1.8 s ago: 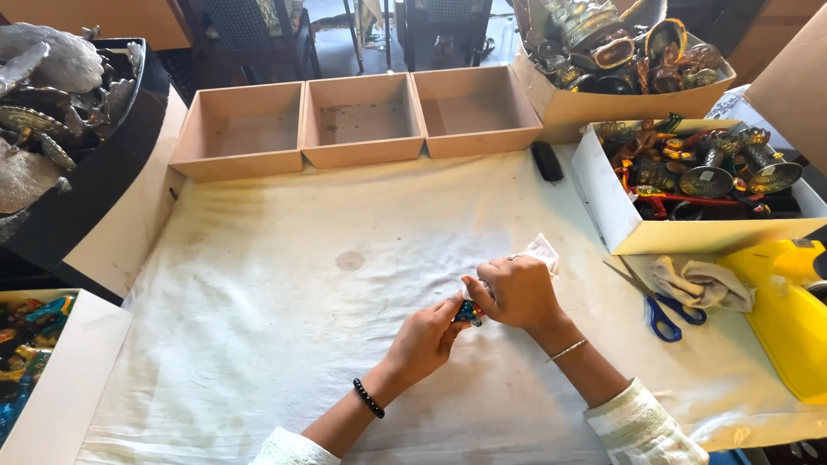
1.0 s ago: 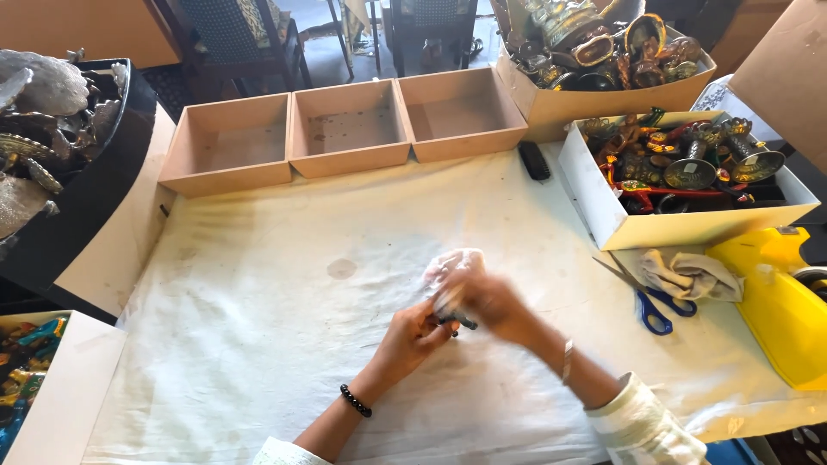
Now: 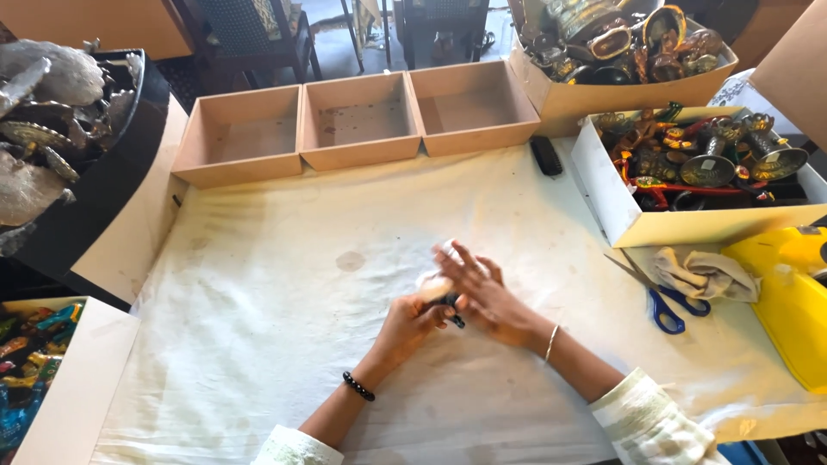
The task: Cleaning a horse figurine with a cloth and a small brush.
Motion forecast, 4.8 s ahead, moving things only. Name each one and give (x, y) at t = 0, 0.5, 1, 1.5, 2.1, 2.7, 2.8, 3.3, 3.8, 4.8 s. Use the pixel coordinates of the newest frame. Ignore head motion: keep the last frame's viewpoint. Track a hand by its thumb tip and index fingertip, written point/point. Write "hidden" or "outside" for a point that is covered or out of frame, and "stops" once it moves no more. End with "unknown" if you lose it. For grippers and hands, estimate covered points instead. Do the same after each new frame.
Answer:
teal painted horse figurine: (448, 306) (442, 308) (443, 309) (441, 311) (438, 313) (466, 295) (466, 292) (450, 289) (454, 305) (473, 294)
white cleaning cloth: (439, 280) (446, 276) (449, 275) (452, 272) (449, 272) (468, 256) (474, 251) (464, 250) (491, 283) (475, 251)
left hand: (447, 309)/(450, 297) (450, 319)/(451, 305) (452, 313)/(454, 295) (455, 321)/(453, 311) (461, 321)/(454, 307) (463, 321)/(460, 286) (462, 318)/(459, 279) (455, 305)/(436, 269) (465, 332)/(448, 278) (452, 319)/(458, 315)
right hand: (457, 302)/(438, 259) (451, 314)/(429, 270) (453, 316)/(435, 265) (437, 334)/(426, 273) (445, 302)/(440, 253) (474, 260)/(462, 246) (485, 252)/(478, 242) (454, 310)/(447, 263) (502, 265)/(492, 256) (512, 266)/(489, 256)

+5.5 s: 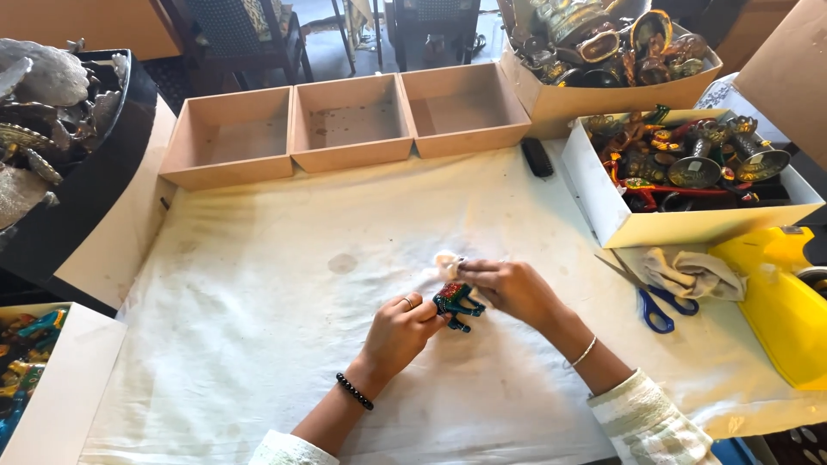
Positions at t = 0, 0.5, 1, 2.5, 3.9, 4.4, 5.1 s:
teal painted horse figurine: (455, 300) (457, 288) (461, 275) (446, 285) (428, 263) (439, 266) (434, 275)
white cleaning cloth: (448, 265) (480, 246) (437, 314) (451, 302) (501, 300) (510, 299) (509, 287)
left hand: (445, 321)/(436, 325) (438, 314)/(441, 304) (434, 311)/(438, 295) (436, 313)/(431, 304) (432, 268)/(449, 270) (440, 258)/(429, 290) (274, 207)/(261, 193)
right hand: (478, 293)/(459, 278) (499, 251)/(492, 224) (435, 320)/(440, 282) (450, 311)/(442, 283) (490, 283)/(478, 279) (496, 279)/(485, 276) (500, 263)/(495, 261)

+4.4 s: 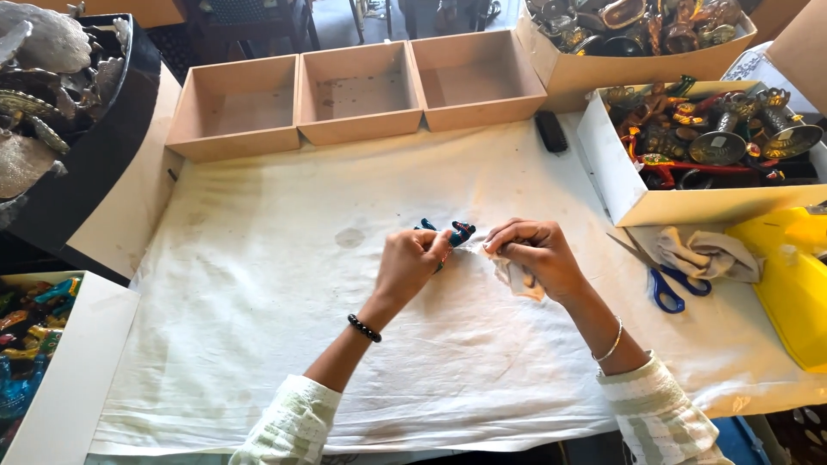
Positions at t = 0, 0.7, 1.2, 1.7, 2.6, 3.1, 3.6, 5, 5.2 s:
teal painted horse figurine: (445, 239) (439, 248) (439, 248) (433, 258) (440, 255) (436, 252) (443, 260) (424, 257) (430, 253)
white cleaning cloth: (516, 273) (515, 261) (499, 266) (456, 262) (470, 228) (471, 266) (432, 250) (443, 254) (460, 259)
left hand: (446, 230)/(434, 263) (277, 177)/(263, 162) (417, 255)/(407, 235) (435, 282)/(426, 250) (440, 278)/(432, 242) (422, 263)/(430, 246) (419, 260)/(435, 255) (402, 249)/(426, 255) (403, 254)/(425, 255)
right hand: (502, 253)/(490, 249) (507, 236)/(501, 234) (492, 244)/(485, 240) (466, 273)/(440, 253) (481, 237)/(458, 227) (469, 261)/(463, 232) (451, 269)/(432, 243) (460, 276)/(446, 243) (458, 268)/(458, 254)

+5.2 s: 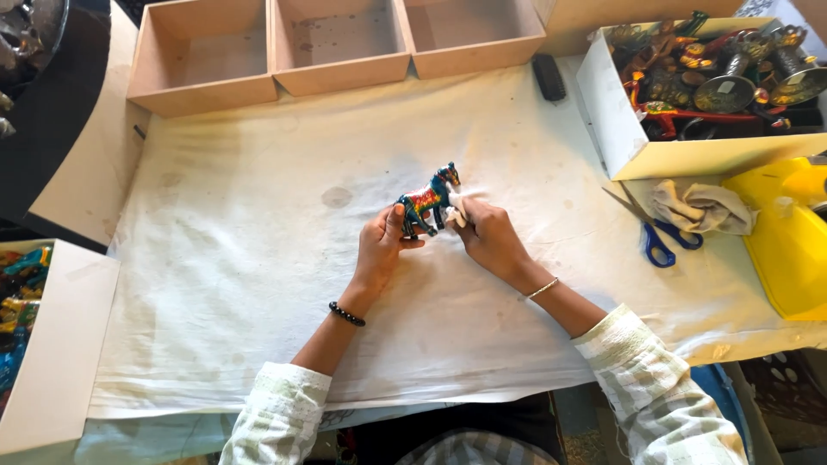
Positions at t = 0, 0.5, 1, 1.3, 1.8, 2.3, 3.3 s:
white cleaning cloth: (456, 211) (479, 211) (464, 218) (461, 218) stops
left hand: (396, 205)/(419, 207) (376, 193)/(370, 186) (285, 128)/(283, 108) (271, 99)/(268, 103) (230, 105)/(231, 104) (304, 104)/(301, 99) (227, 55)/(224, 53)
right hand: (454, 220)/(454, 206) (472, 200)/(468, 223) (459, 209)/(455, 222) (456, 212)/(455, 227) (454, 212)/(455, 230) stops

